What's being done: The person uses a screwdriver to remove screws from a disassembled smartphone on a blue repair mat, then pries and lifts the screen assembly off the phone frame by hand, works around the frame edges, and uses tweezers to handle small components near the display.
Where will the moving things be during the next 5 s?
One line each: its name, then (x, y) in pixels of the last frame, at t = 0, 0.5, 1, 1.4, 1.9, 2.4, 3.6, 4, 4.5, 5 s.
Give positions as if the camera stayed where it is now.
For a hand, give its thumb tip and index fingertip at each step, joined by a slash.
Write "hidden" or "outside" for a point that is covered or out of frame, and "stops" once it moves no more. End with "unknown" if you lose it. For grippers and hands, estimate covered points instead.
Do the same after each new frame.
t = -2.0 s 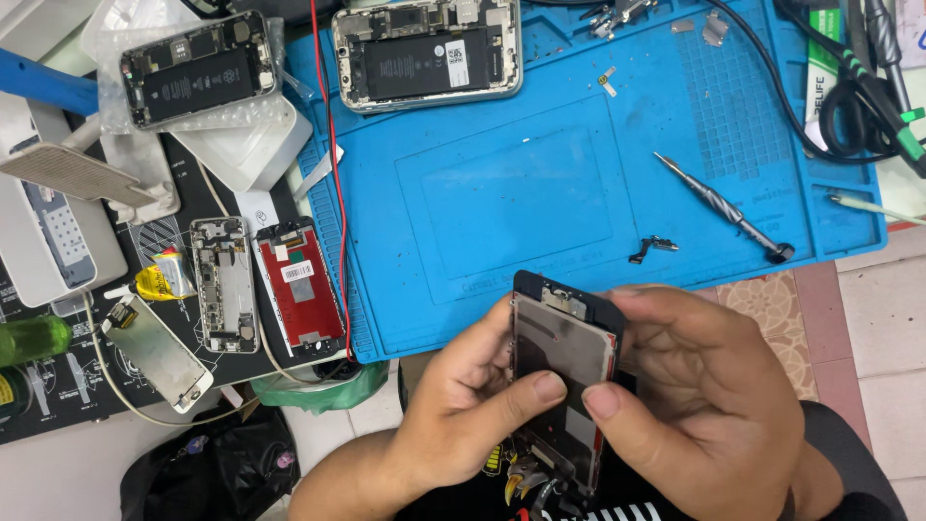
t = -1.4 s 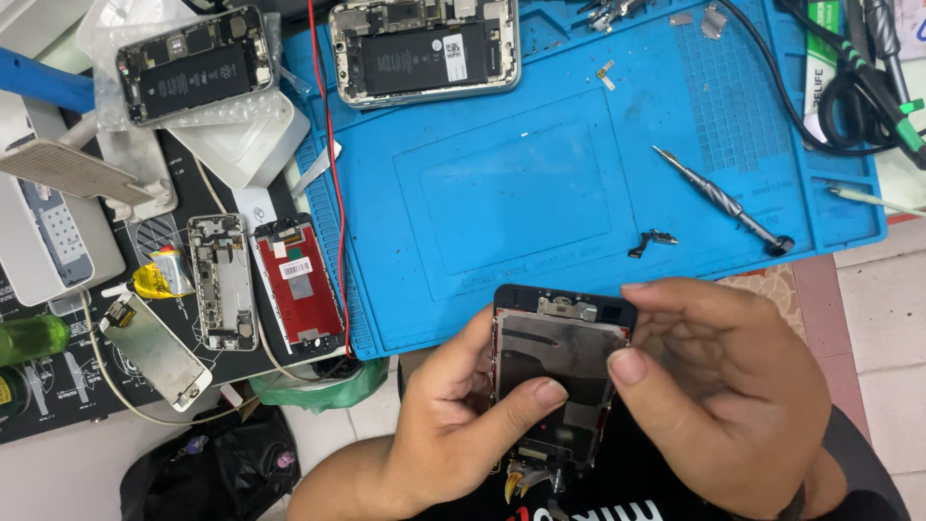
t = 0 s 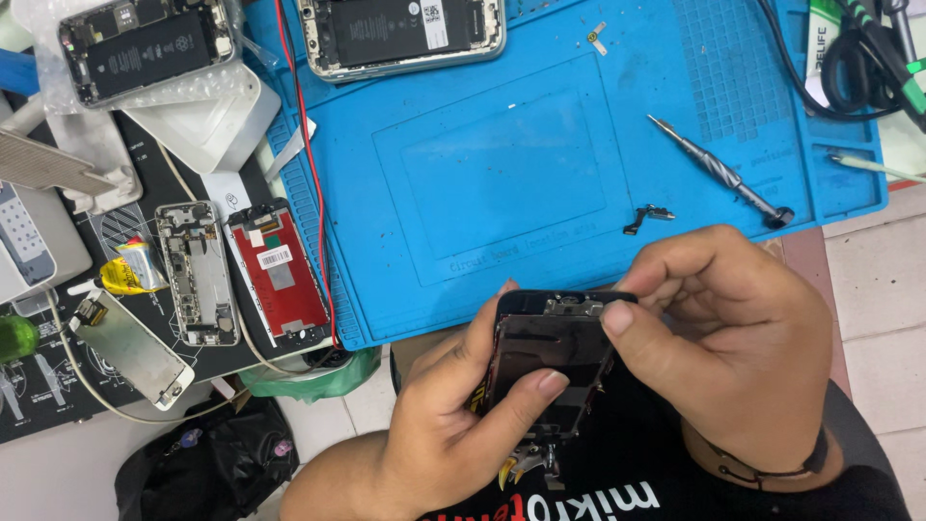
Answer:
black phone screen assembly: (553, 362) (548, 365) (544, 365) (542, 353) (547, 373) (541, 372) (480, 359) (455, 388) (479, 390) (464, 398)
left hand: (555, 388)/(521, 286) (548, 387)/(514, 285) (545, 391)/(511, 287) (538, 388)/(523, 317) (524, 389)/(531, 360) (508, 386)/(535, 373) (478, 439)/(518, 283) (437, 429)/(479, 253) (475, 451)/(510, 295) (442, 445)/(529, 301)
right hand: (613, 311)/(635, 285) (612, 316)/(631, 287) (609, 322)/(628, 297) (597, 356)/(599, 300) (579, 421)/(589, 374) (573, 456)/(595, 409) (496, 330)/(522, 257) (500, 338)/(511, 307) (536, 348)/(548, 323) (535, 352)/(553, 316)

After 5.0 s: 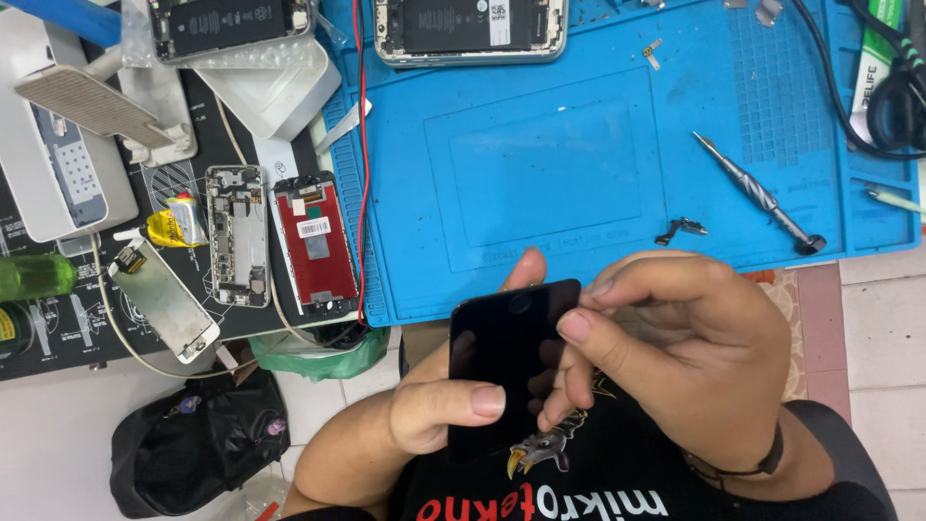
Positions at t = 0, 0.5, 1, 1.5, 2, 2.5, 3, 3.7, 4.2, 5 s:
black phone screen assembly: (506, 362) (511, 354) (521, 351) (522, 350) (531, 356) (531, 369) (515, 362) (512, 346) (521, 333) (541, 360)
left hand: (486, 399)/(574, 282) (506, 412)/(549, 272) (523, 416)/(531, 275) (524, 415)/(533, 273) (537, 427)/(540, 294) (529, 428)/(561, 281) (499, 381)/(552, 283) (491, 331)/(548, 292) (491, 295)/(544, 306) (518, 343)/(512, 375)
right hand: (580, 326)/(604, 290) (577, 323)/(591, 292) (584, 320)/(599, 290) (586, 318)/(601, 286) (587, 318)/(602, 294) (586, 347)/(610, 324) (564, 339)/(574, 318) (548, 322)/(548, 308) (561, 341)/(558, 295) (591, 326)/(585, 291)

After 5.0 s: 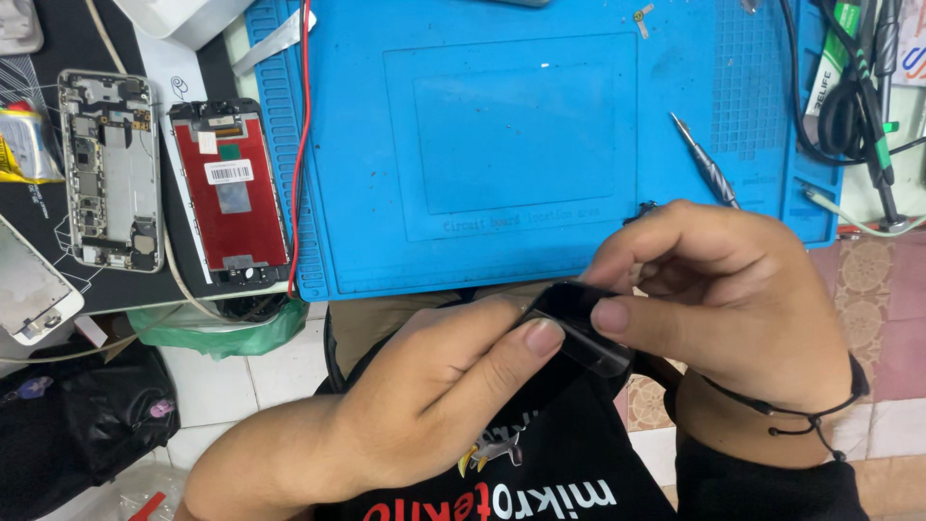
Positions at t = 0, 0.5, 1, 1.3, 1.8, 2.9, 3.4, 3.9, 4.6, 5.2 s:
black phone screen assembly: (557, 355) (554, 355) (549, 357) (544, 357) (542, 357) (530, 351) (546, 354) (541, 356) (520, 363) (524, 365)
left hand: (544, 338)/(526, 373) (542, 338)/(548, 347) (533, 343)/(536, 359) (525, 343)/(560, 323) (525, 340)/(555, 328) (508, 318)/(542, 339) (532, 366)/(522, 377) (528, 361)/(525, 372) (496, 341)/(525, 352) (496, 353)/(525, 340)
right hand: (608, 315)/(605, 275) (604, 323)/(604, 274) (597, 322)/(599, 277) (588, 323)/(589, 267) (594, 318)/(588, 272) (587, 379)/(593, 252) (591, 329)/(595, 302) (580, 331)/(590, 304) (559, 323)/(562, 305) (563, 330)/(560, 300)

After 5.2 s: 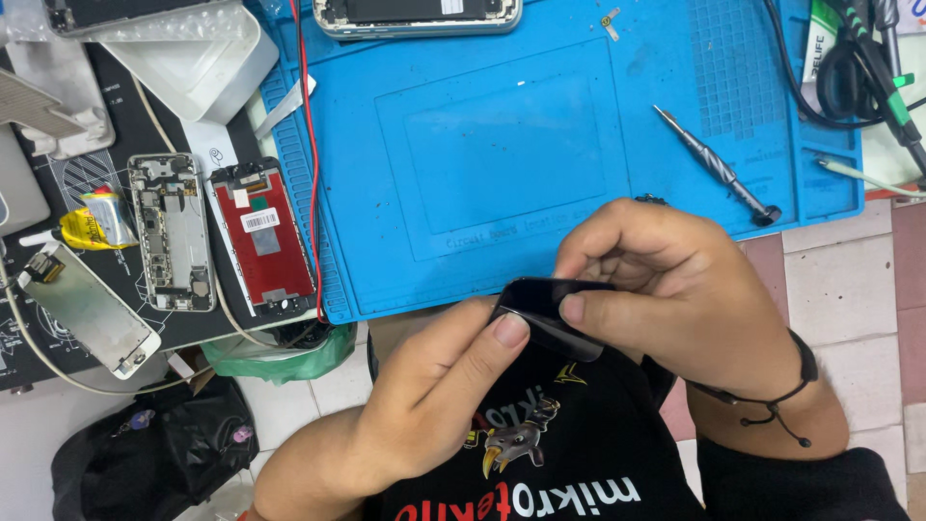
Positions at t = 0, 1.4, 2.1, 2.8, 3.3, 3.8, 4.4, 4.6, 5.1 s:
black phone screen assembly: (538, 343) (536, 363) (533, 362) (550, 390) (531, 372) (531, 364) (588, 336) (547, 327) (536, 237)
left hand: (508, 332)/(538, 320) (508, 360)/(549, 339) (506, 361)/(541, 348) (525, 394)/(548, 375) (533, 377)/(557, 344) (536, 367)/(557, 344) (533, 400)/(568, 337) (549, 403)/(597, 373) (466, 382)/(458, 353)
right hand: (574, 306)/(567, 278) (566, 329)/(567, 308) (569, 334)/(570, 317) (579, 374)/(590, 349) (576, 343)/(566, 302) (526, 299)/(574, 306) (673, 277)/(583, 283) (614, 324)/(572, 280) (587, 261)/(569, 214)

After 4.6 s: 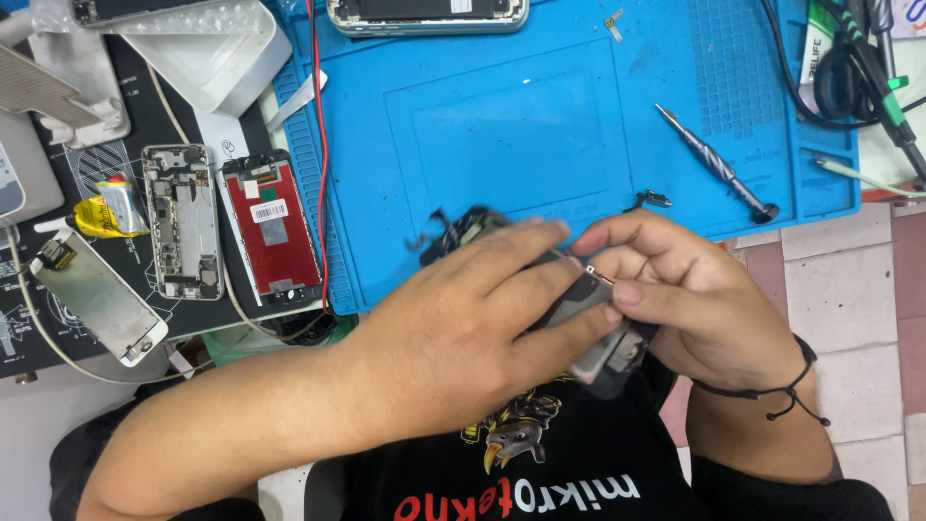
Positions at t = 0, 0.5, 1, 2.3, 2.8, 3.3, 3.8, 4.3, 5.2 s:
black phone screen assembly: (557, 297) (546, 215) (507, 206) (473, 225) stops
left hand: (563, 350)/(610, 317) (480, 340)/(475, 308) (418, 346)/(406, 311) (389, 267)/(333, 236) (371, 264)/(307, 242) (374, 277)/(335, 255) (431, 405)/(429, 353) (434, 301)/(409, 268) (413, 298)/(382, 268)
right hand: (624, 282)/(583, 245) (597, 229)/(580, 185) (524, 176)/(509, 162) (413, 170)/(396, 154) (370, 174)/(358, 163) (593, 183)/(601, 155) (701, 162)/(717, 165) (445, 208)/(442, 189) (803, 220)/(806, 219)

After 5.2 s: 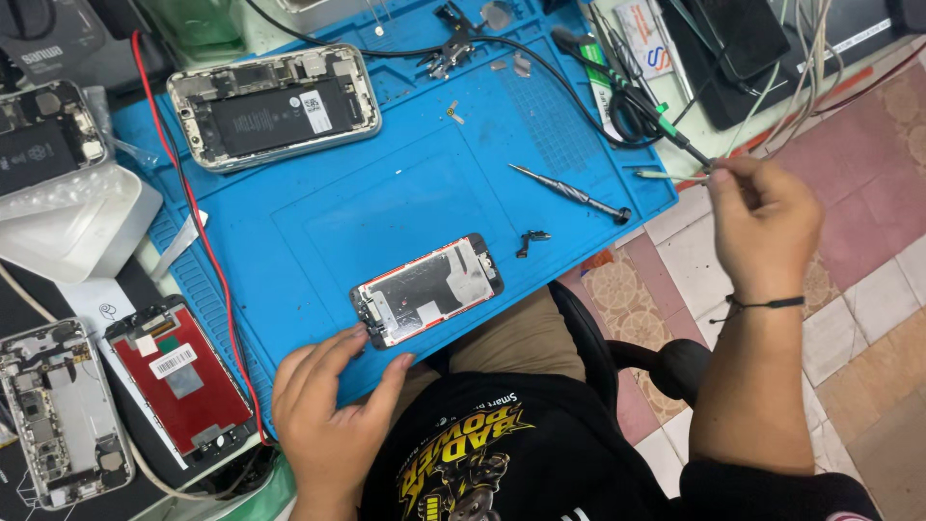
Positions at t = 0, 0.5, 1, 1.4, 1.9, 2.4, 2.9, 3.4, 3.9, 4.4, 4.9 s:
long silver tweezers: (378, 12) (378, 12) (366, 43) (356, 70) (373, 163) (389, 190) (395, 203) (398, 206) (395, 207) (410, 186) (395, 221)
left hand: (401, 360)/(358, 336) (425, 344)/(385, 323) (409, 330)/(365, 306) (368, 315)/(324, 296) (362, 312)/(329, 291) (359, 317)/(326, 293) (357, 317)/(324, 293) (360, 318)/(327, 294) (362, 318)/(330, 295) (358, 320)/(325, 296) (316, 332)/(261, 307)
right hand: (717, 171)/(718, 170) (671, 127)/(675, 121) (374, 34)/(375, 14) (365, 59)/(357, 39) (364, 206)/(382, 174) (372, 220)/(394, 193) (379, 227)/(398, 210) (383, 225)/(403, 211) (380, 222)/(402, 212) (399, 198)/(418, 185) (386, 247)/(406, 223)

